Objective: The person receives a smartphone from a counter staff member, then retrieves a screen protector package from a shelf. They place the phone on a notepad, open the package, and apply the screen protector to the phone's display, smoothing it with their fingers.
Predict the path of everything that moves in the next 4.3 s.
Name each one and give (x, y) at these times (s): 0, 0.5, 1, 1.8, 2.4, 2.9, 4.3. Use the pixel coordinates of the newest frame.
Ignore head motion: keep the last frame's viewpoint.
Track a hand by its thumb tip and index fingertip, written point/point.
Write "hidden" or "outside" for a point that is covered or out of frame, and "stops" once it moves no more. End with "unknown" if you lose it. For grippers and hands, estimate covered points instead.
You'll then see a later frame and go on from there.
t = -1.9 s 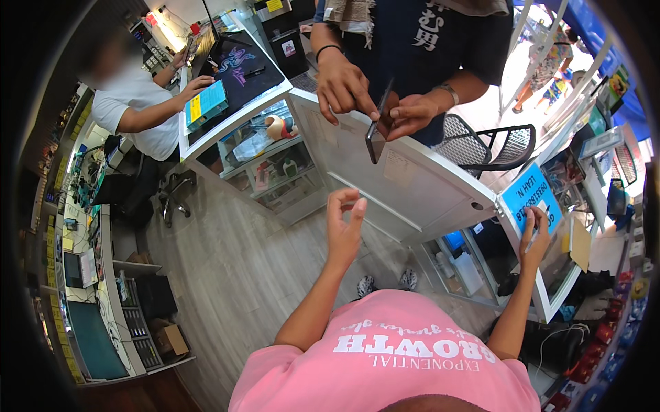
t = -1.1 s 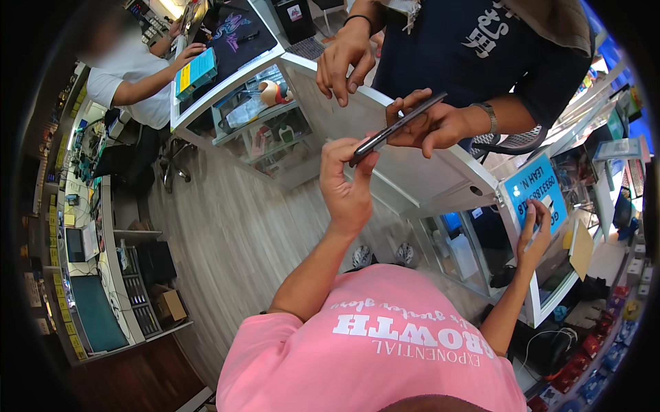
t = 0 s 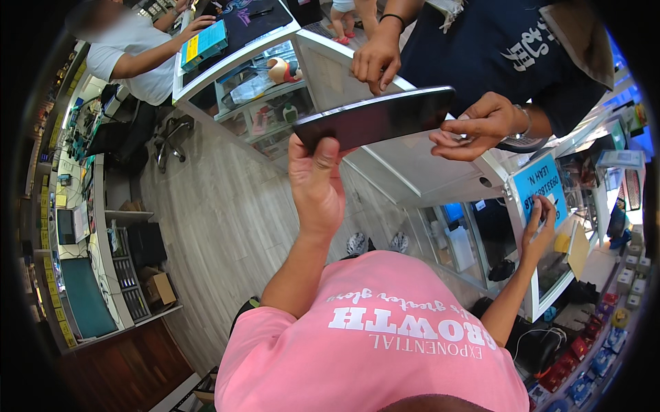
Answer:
black smartphone: (373, 117) (312, 164) (306, 168) (268, 155) (303, 154) (299, 161) (281, 176)
left hand: (327, 142)/(318, 123) (292, 134)/(323, 120) (285, 145)/(306, 146) (251, 130)/(283, 123) (253, 143)/(279, 116) (238, 159)/(287, 120) (235, 152)/(293, 127)

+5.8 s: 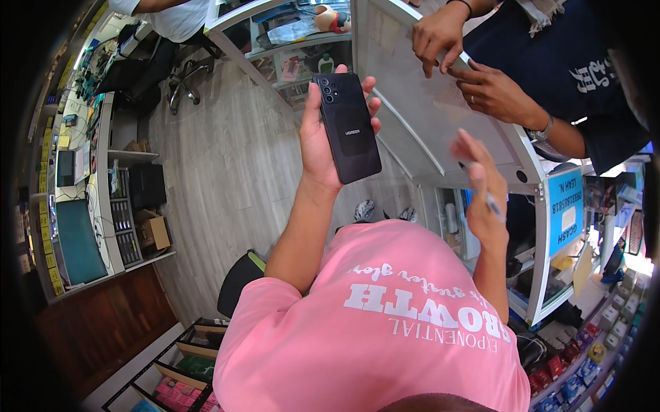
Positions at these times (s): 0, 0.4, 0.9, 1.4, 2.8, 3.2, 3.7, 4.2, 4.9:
black smartphone: (349, 128) (344, 131) (346, 132) (349, 135) (341, 145) (334, 147) (329, 145) (328, 152) (328, 144)
clear ballpoint pen: (492, 203) (391, 175) (387, 183) (407, 177) (424, 156) (420, 147) (381, 165) (366, 153) (383, 167)
left hand: (306, 88)/(345, 68) (303, 93)/(339, 70) (302, 94)/(338, 70) (306, 96)/(341, 73) (297, 115)/(334, 79) (288, 117)/(327, 81) (281, 116)/(320, 83) (284, 119)/(324, 90) (282, 109)/(325, 81)
right hand: (479, 167)/(461, 142) (365, 174)/(369, 133) (363, 173)/(362, 140) (387, 157)/(383, 136) (385, 154)/(378, 128) (380, 147)/(372, 128) (351, 167)/(349, 127) (357, 157)/(338, 124) (358, 170)/(352, 135)

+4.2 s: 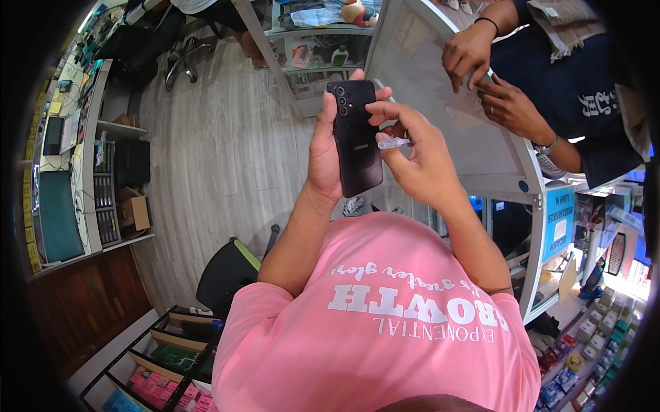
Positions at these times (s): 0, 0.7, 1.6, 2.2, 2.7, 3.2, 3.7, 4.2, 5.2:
black smartphone: (356, 137) (356, 129) (325, 120) (239, 68) (203, 62) (220, 36) (254, 6) outside outside
clear ballpoint pen: (399, 142) (415, 157) (416, 141) (298, 69) (248, 50) hidden hidden hidden outside
left hand: (317, 95)/(358, 75) (315, 86)/(361, 67) (271, 89)/(312, 51) (186, 51)/(223, 19) (178, 44)/(196, 25) (210, 7)/(191, 7) outside outside outside
right hand: (388, 145)/(374, 109) (388, 158)/(389, 122) (382, 129)/(379, 110) (258, 71)/(262, 85) (217, 55)/(219, 74) (228, 40)/(222, 51) (259, 19)/(240, 40) outside outside

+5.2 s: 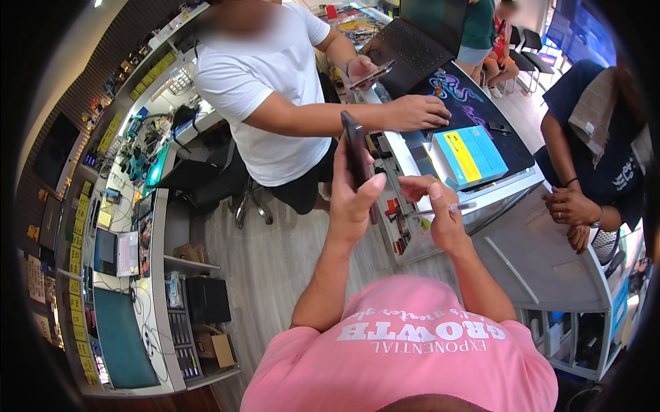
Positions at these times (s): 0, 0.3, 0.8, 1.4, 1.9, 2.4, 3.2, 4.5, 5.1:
black smartphone: (357, 160) (308, 162) (261, 164) (272, 162) (275, 162) (292, 151) (310, 96) stops
clear ballpoint pen: (438, 210) (430, 198) (436, 196) (430, 201) (422, 202) (425, 200) (438, 198) (402, 202) (390, 211)
left hand: (379, 180)/(352, 133) (319, 192)/(308, 118) (279, 155)/(246, 118) (277, 155)/(263, 118) (279, 154)/(264, 123) (289, 143)/(282, 120) (371, 246)/(379, 241) (374, 296)/(374, 288) (372, 292)/(372, 285)
right hand: (430, 186)/(401, 184) (428, 173)/(402, 184) (419, 177)/(398, 190) (436, 176)/(400, 194) (428, 176)/(401, 193) (424, 178)/(402, 194) (418, 181)/(409, 187) (386, 191)/(381, 194) (375, 203)/(376, 201)

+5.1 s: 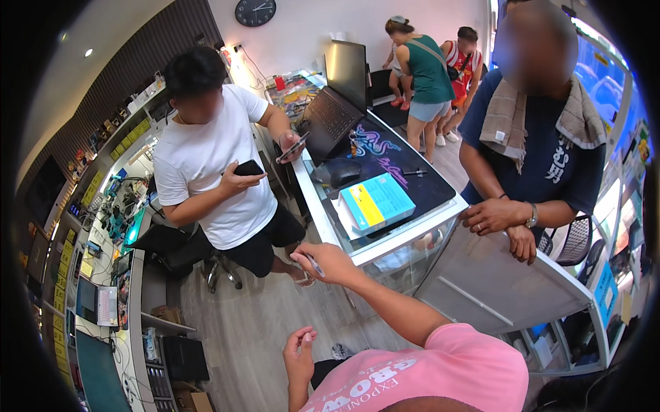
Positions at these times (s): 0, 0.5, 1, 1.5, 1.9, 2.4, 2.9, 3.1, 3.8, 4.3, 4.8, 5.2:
clear ballpoint pen: (312, 264) (323, 257) (320, 261) (317, 268) (315, 269) (312, 258) (310, 269) (312, 266) (303, 271) (312, 269) (312, 277) (312, 287)
left hand: (308, 335)/(310, 330) (320, 329)/(324, 324) (328, 308)/(332, 302) (323, 277)/(329, 283) (316, 282)/(329, 290) (307, 277)/(311, 283) (301, 290)/(311, 295) (308, 283)/(311, 288) (299, 282)/(296, 284) (306, 284)/(307, 290) (300, 283)/(313, 296) (302, 287)/(310, 301)
right hand: (296, 257)/(301, 256) (304, 248)/(305, 248) (301, 252)/(302, 247) (301, 255)/(301, 247) (296, 260)/(302, 255) (298, 269)/(311, 263) (297, 274)/(313, 268) (298, 270)/(315, 266) (302, 274)/(312, 267) (302, 264)/(316, 267) (303, 265)/(317, 269) (303, 269)/(318, 273)

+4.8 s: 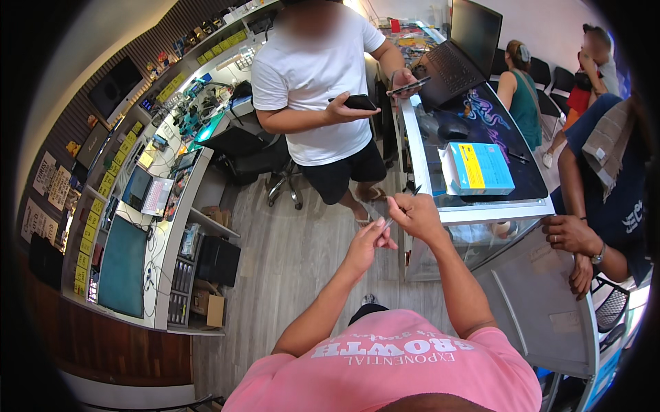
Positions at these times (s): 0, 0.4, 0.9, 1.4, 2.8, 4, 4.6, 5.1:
black smartphone: (357, 103) (357, 103) (357, 103) (357, 103) (357, 103) (402, 165) (397, 135) (526, 139)
clear ballpoint pen: (393, 216) (390, 226) (396, 215) (396, 218) hidden (393, 232) (395, 215) (395, 217)
left hand: (380, 218)/(387, 236) (379, 223)/(382, 240) (382, 224)/(394, 237) (384, 223)/(400, 231) (384, 215)/(390, 224) (380, 183)/(373, 155) (383, 136)/(382, 127) (509, 141)/(518, 126)
right hand: (389, 201)/(400, 210) (388, 205)/(400, 214) (389, 203)/(402, 212) (391, 199)/(403, 210) (384, 196)/(393, 206) (395, 194)/(402, 206) (396, 187)/(403, 200) (398, 187)/(408, 201)

